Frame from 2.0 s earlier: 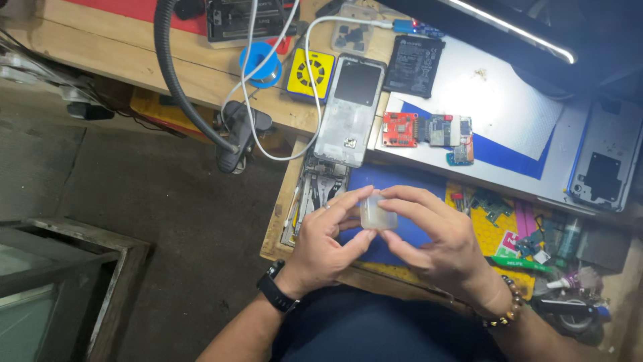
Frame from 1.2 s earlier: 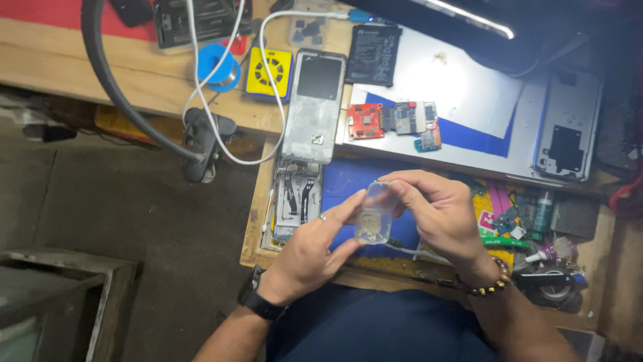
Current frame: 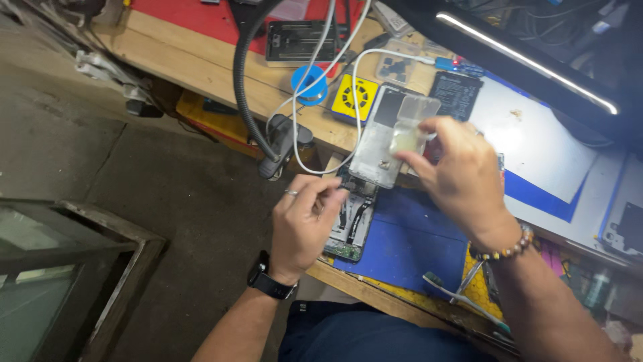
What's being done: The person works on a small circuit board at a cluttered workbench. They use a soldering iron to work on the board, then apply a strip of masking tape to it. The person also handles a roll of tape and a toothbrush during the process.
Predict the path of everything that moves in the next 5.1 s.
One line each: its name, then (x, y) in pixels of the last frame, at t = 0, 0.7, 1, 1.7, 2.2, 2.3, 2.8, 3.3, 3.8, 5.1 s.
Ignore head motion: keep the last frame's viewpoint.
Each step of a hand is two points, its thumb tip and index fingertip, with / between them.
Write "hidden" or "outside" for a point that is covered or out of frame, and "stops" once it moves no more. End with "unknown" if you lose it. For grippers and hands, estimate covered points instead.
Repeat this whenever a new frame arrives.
small clear plastic flux box with hinged lid: (408, 136) (399, 115) stops
left hand: (345, 195)/(335, 176) (303, 176)/(294, 153) (299, 165)/(305, 156) (296, 163)/(302, 153) (301, 179)/(289, 160) (311, 159)/(305, 142) (250, 128)/(270, 128) (341, 185)/(288, 159) (421, 243)/(423, 231) (412, 110)/(408, 112)
right hand: (398, 157)/(423, 130) (367, 169)/(373, 151) (311, 193)/(311, 177) (286, 145)/(298, 154) (291, 108)/(293, 122) (289, 109)/(291, 121) (359, 211)/(346, 194) (425, 243)/(425, 225) (442, 250)/(442, 237) (490, 254)/(500, 251)

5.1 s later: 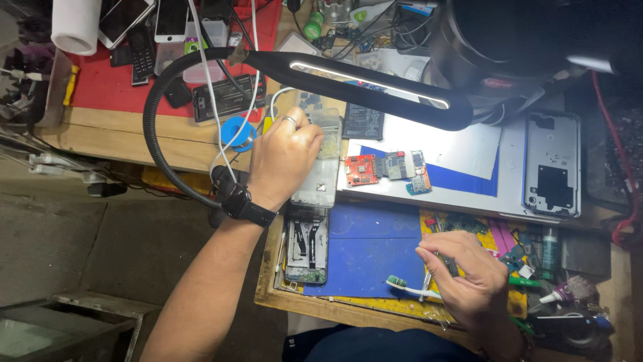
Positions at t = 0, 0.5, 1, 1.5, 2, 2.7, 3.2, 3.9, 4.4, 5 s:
soldering iron with green and black handle: hidden hidden hidden hidden hidden hidden hidden hidden (640, 209) (497, 180)
left hand: (321, 137)/(318, 138) (322, 139)/(320, 140) (320, 137)/(319, 139) (319, 135)/(317, 137) (318, 135)/(317, 138) (340, 147)/(337, 146) (402, 169)/(402, 166) (410, 162)/(411, 155) (422, 158)/(423, 150) (421, 159)/(423, 152)
right hand: (422, 251)/(428, 246) (420, 253)/(425, 248) (415, 254)/(420, 249) (412, 254)/(417, 249) (410, 254)/(413, 250) (415, 254)/(420, 248) outside outside (622, 197)/(620, 187) (476, 171)/(476, 163)

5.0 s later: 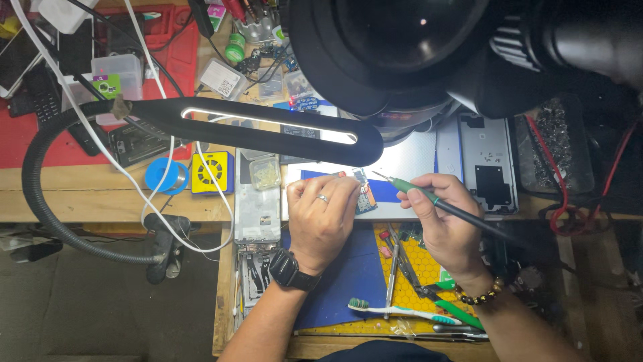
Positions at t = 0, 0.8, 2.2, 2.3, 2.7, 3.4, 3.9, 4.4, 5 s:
soldering iron with green and black handle: (434, 201) (431, 213) (425, 218) (425, 219) (424, 219) (424, 221) (421, 222) (427, 221) (422, 224)
right hand: (412, 193)/(412, 184) (403, 202)/(408, 191) (395, 210)/(395, 199) (396, 210)/(395, 200) (395, 211)/(394, 200) (394, 212)/(393, 201) (393, 213)/(393, 202) (397, 210)/(397, 200) (395, 215)/(393, 205)

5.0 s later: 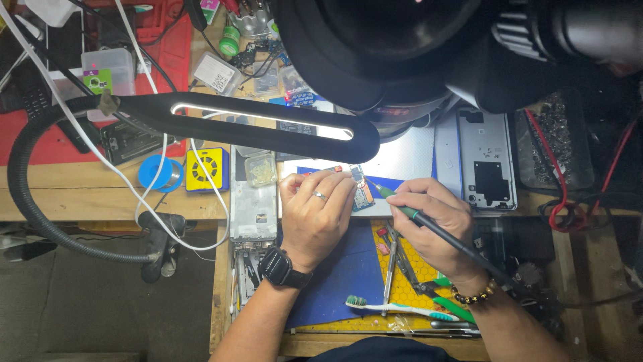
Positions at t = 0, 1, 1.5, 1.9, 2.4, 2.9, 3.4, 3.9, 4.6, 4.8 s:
soldering iron with green and black handle: (422, 219) (422, 220) (421, 221) (422, 220) (428, 218) (438, 218) (440, 222) (440, 218) (433, 218) (432, 218)
left hand: (353, 187)/(352, 180) (349, 193)/(350, 183) (351, 190)/(350, 182) (350, 190)/(349, 183) (350, 192)/(349, 185) (330, 262)/(320, 264) (360, 274)/(364, 265) (353, 223)/(357, 213) (366, 196)/(360, 195) (365, 196)/(359, 192)
right hand: (395, 210)/(393, 200) (396, 208)/(401, 198) (394, 211)/(395, 202) (395, 209)/(398, 200) (399, 206)/(403, 195) (407, 206)/(413, 193) (406, 209)/(411, 195) (410, 206)/(414, 192) (406, 208)/(409, 197) (406, 208)/(409, 196)

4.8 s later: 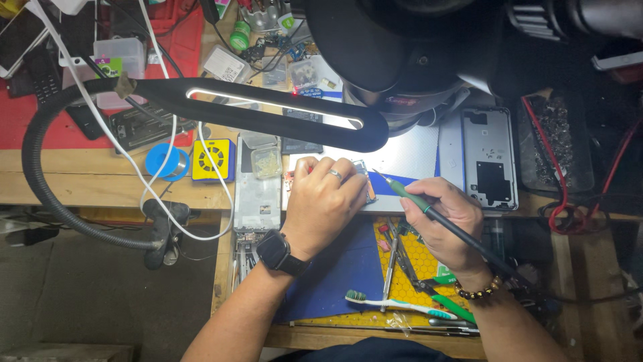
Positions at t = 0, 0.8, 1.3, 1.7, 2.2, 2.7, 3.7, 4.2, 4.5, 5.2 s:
right hand: (405, 201)/(408, 190) (400, 206)/(402, 196) (397, 208)/(397, 199) (398, 207)/(397, 197) (399, 207)/(399, 198) (399, 207)/(399, 197) (399, 207)/(399, 198) (401, 203)/(403, 193) (401, 201)/(405, 191) (404, 200)/(407, 189)

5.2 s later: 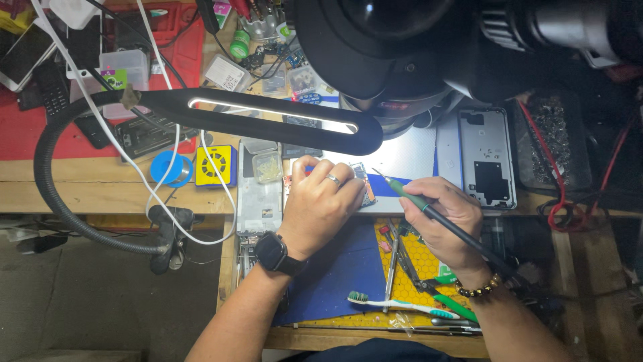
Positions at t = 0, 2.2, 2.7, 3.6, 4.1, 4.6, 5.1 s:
soldering iron with green and black handle: (429, 209) outside hidden hidden hidden hidden hidden
small circuit board assembly with red adapter: (363, 179) (363, 179) (363, 179) (363, 179) (363, 179) (345, 181) (346, 178)
right hand: (403, 201)/(406, 189) outside outside (517, 40)/(516, 44) (412, 217)/(415, 197) (363, 217)/(368, 199) (364, 208)/(368, 196)

